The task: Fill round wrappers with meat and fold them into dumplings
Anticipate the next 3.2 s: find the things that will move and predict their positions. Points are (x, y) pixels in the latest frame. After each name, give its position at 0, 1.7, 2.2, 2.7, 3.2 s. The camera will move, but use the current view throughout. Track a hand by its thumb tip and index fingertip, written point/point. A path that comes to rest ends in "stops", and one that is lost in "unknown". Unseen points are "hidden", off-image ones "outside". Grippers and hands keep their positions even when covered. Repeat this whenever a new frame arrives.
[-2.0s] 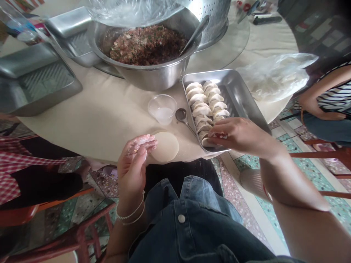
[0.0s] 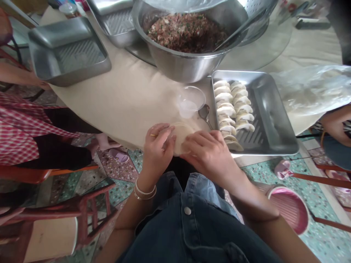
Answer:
long metal spoon: (240, 30) hidden (226, 32) (212, 32) (204, 26)
round dumpling wrapper: (182, 137) (176, 133) (177, 132) (172, 135) (173, 136)
left hand: (175, 137)/(176, 128) (158, 128)/(168, 111) (160, 128)/(164, 113) (158, 130)/(161, 116) (158, 131)/(161, 117)

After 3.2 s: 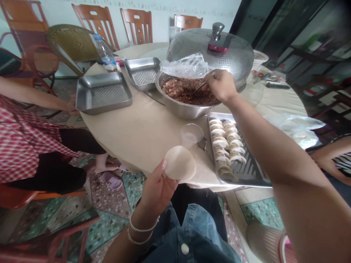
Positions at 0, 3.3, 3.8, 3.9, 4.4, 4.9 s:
long metal spoon: (202, 85) hidden (214, 103) stops
round dumpling wrapper: (179, 162) (191, 171) (179, 163) (175, 161) (177, 157) (183, 160)
left hand: (166, 157)/(170, 146) (178, 158)/(192, 154) (166, 156)/(178, 148) (164, 155)/(175, 149) (164, 152)/(175, 141) (170, 152)/(185, 144)

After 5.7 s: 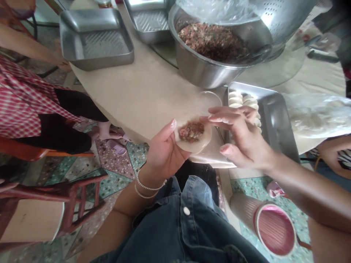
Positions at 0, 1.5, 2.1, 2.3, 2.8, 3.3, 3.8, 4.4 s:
round dumpling wrapper: (192, 132) (182, 132) (191, 134) (195, 136) (198, 140) (204, 145) (202, 144) (204, 154)
left hand: (176, 121)/(197, 112) (159, 119)/(189, 115) (162, 118)/(196, 115) (165, 119)/(200, 116) (174, 122)/(205, 122) (184, 128)/(211, 127) (185, 129)/(209, 129) (194, 141)/(216, 141)
right hand: (222, 151)/(210, 121) (199, 123)/(197, 104) (195, 203)/(194, 169) (206, 202)/(206, 173) (219, 187)/(217, 174) (205, 165)/(207, 165) (205, 160)/(207, 157) (206, 152)/(210, 146)

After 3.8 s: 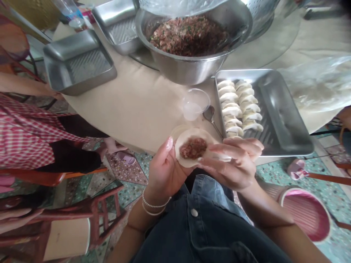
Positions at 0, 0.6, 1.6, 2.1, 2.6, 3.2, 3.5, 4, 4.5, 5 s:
round dumpling wrapper: (194, 148) (195, 159) (196, 148) (196, 153) (200, 142) (207, 144) (197, 148) (188, 156) (190, 140) (188, 145)
left hand: (173, 135)/(198, 130) (182, 148)/(205, 143) (186, 163)/(197, 137) (197, 160)/(193, 133) (213, 162)/(190, 127) (201, 158)/(200, 136) (203, 156)/(201, 131) (207, 158)/(206, 138) (182, 141)/(183, 134) (190, 142)/(182, 131)
right hand: (200, 163)/(201, 160) (199, 154)/(200, 148) (203, 148)/(204, 144) (204, 149)/(205, 143) (199, 144)/(199, 136) (197, 147)/(199, 134) (200, 147)/(196, 144) (191, 158)/(189, 153) (193, 181)/(199, 124) (182, 181)/(187, 132)

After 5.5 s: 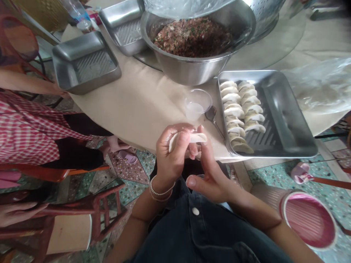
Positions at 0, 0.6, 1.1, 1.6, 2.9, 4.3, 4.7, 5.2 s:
long metal spoon: (238, 39) (238, 39) (238, 39) (238, 39) (238, 39) (238, 39) (225, 39) (218, 5)
round dumpling wrapper: (189, 139) (197, 136) (194, 142) (191, 145) hidden hidden (255, 137) (255, 137)
round dumpling wrapper: hidden hidden hidden hidden (190, 140) (186, 132) (193, 142) (193, 143)
left hand: (185, 132)/(192, 133) (185, 137)/(183, 122) (179, 125)/(198, 127) (185, 131)/(200, 130) (185, 134)/(183, 125) (180, 129)/(183, 123) (178, 133)/(190, 123) (179, 134)/(190, 126)
right hand: (184, 182)/(201, 127) (198, 150)/(198, 129) (189, 144)/(191, 133) (192, 156)/(198, 136) (249, 143)/(248, 137) (237, 126)/(235, 100) (228, 39)/(226, 42) outside/(226, 12)

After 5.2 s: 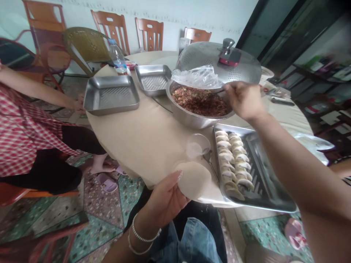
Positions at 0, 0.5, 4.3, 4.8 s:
long metal spoon: (218, 91) (211, 97) hidden (234, 168)
round dumpling wrapper: (194, 180) (194, 181) (187, 169) (187, 168)
left hand: (182, 169)/(192, 163) (182, 171)/(192, 166) (173, 158)/(193, 151) (173, 160)/(190, 154)
right hand: (225, 87)/(223, 95) (214, 89)/(211, 97) unknown

